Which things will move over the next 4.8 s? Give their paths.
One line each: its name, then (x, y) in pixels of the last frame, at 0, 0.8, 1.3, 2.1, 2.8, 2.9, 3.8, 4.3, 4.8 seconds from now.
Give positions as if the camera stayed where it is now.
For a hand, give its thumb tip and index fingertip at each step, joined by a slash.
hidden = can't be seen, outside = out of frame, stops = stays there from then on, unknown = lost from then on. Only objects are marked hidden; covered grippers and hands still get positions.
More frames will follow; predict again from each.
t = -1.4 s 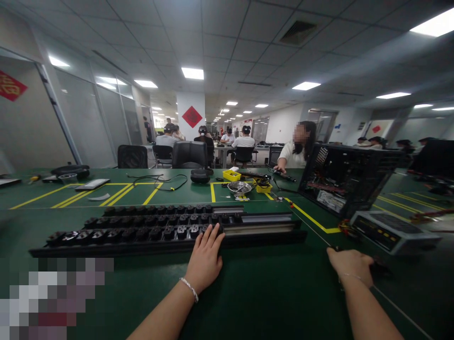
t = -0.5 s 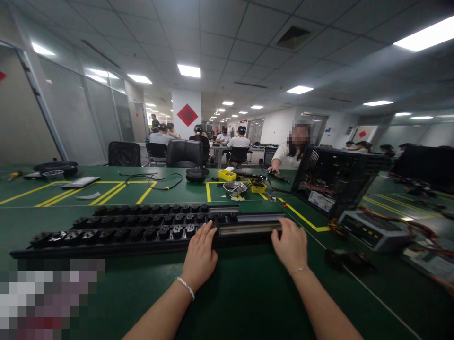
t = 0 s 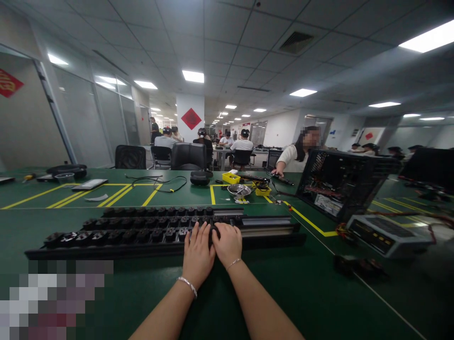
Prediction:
black round socket module: (214, 231) (221, 228) (223, 226) (230, 228) (233, 229) (233, 229) (238, 228) stops
left hand: (211, 243)/(210, 226) (212, 249)/(217, 230) (217, 255)/(220, 233) (217, 259)/(222, 238) (217, 259)/(223, 238) (217, 259)/(223, 238) (217, 257)/(223, 238) (218, 257)/(224, 237) (219, 260)/(227, 238)
right hand: (215, 230)/(214, 224) (220, 230)/(220, 220) (223, 232)/(228, 220) (227, 232)/(233, 225) (230, 232)/(234, 224) (231, 232)/(235, 223) (236, 232)/(239, 222) (237, 232)/(239, 222) (238, 232)/(242, 224)

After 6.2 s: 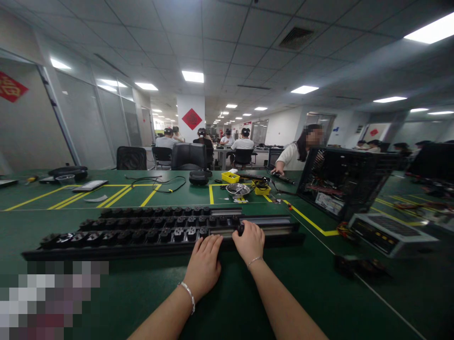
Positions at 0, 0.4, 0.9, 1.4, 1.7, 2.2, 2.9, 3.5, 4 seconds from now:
black round socket module: (241, 229) (243, 228) (244, 228) (246, 228) (247, 227) (248, 228) (251, 228) stops
right hand: (239, 231)/(242, 223) (241, 231)/(242, 224) (241, 231)/(245, 224) (243, 231)/(248, 221) (245, 231)/(248, 221) (246, 231)/(248, 222) (247, 231)/(251, 222) (249, 231)/(253, 223) (251, 231)/(253, 224)

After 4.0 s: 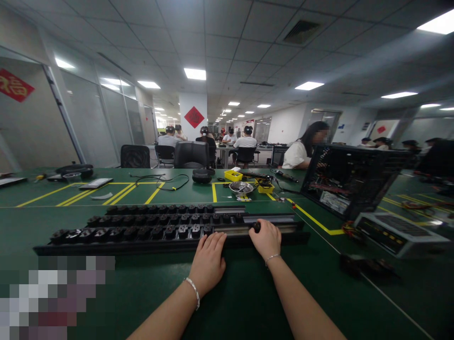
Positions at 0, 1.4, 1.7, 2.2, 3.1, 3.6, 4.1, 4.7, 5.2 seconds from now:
black round socket module: (257, 227) (260, 226) (261, 226) (264, 226) (266, 227) (265, 226) (268, 226) stops
right hand: (255, 229)/(257, 222) (257, 229)/(259, 223) (258, 228)/(260, 222) (260, 228)/(265, 220) (263, 229)/(265, 221) (263, 229)/(264, 221) (264, 228)/(267, 221) stops

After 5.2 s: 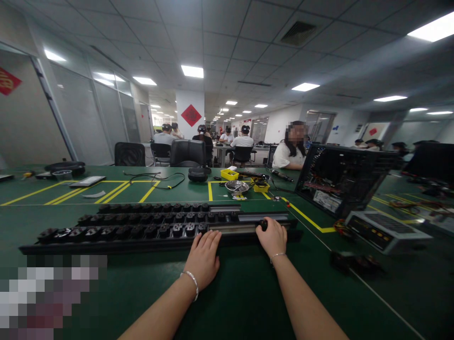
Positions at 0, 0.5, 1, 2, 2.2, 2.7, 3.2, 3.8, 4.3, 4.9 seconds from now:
black round socket module: (264, 225) (265, 224) (266, 224) (270, 224) (270, 224) (272, 224) (273, 224) (275, 224) stops
right hand: (261, 227)/(264, 219) (263, 227)/(264, 218) (263, 227)/(267, 218) (267, 226)/(268, 219) (267, 226)/(268, 219) (268, 226)/(272, 219) (270, 226)/(273, 219) (271, 226)/(274, 219) stops

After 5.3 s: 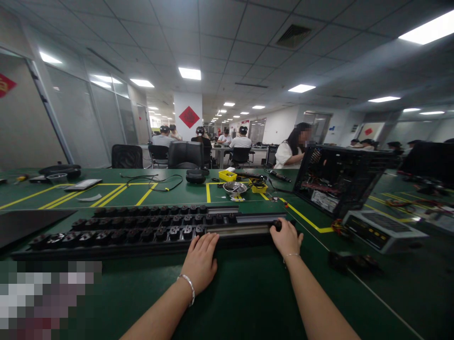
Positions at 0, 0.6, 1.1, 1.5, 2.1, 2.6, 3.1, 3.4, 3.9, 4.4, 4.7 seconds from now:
black round socket module: (278, 225) (281, 226) (281, 225) (283, 225) (285, 225) (288, 225) (290, 225) (291, 225) (292, 225) (295, 225) (296, 224)
right hand: (274, 226)/(277, 220) (276, 226)/(281, 221) (277, 225)/(281, 221) (278, 226)/(283, 221) (280, 225)/(285, 221) (283, 225)/(288, 221) (284, 225)/(291, 221) (285, 225)/(291, 221) (286, 226)/(292, 220) (289, 225)/(293, 222) (289, 225)/(294, 222)

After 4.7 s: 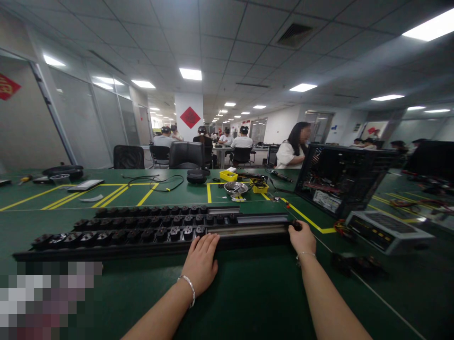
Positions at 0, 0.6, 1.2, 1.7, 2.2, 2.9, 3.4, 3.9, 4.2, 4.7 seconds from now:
black round socket module: (297, 225) (299, 225) (300, 226) (304, 226) (309, 229) (307, 228) (316, 234) (321, 257) (321, 258) (325, 259)
left hand: (213, 259)/(220, 237) (213, 259)/(220, 237) (213, 259)/(220, 237) (213, 259)/(220, 237) (213, 259)/(220, 237) (213, 260)/(220, 237) (214, 259)/(221, 237) (215, 259)/(221, 236) (215, 258)/(221, 236) (207, 245)/(209, 226)
right hand: (291, 225)/(296, 222) (293, 225)/(298, 223) (294, 225)/(299, 223) (298, 226)/(303, 224) (301, 225)/(308, 226) (302, 224)/(307, 225) (309, 230)/(316, 232) (313, 254)/(321, 251) (315, 256)/(319, 250) (284, 246)/(283, 231)

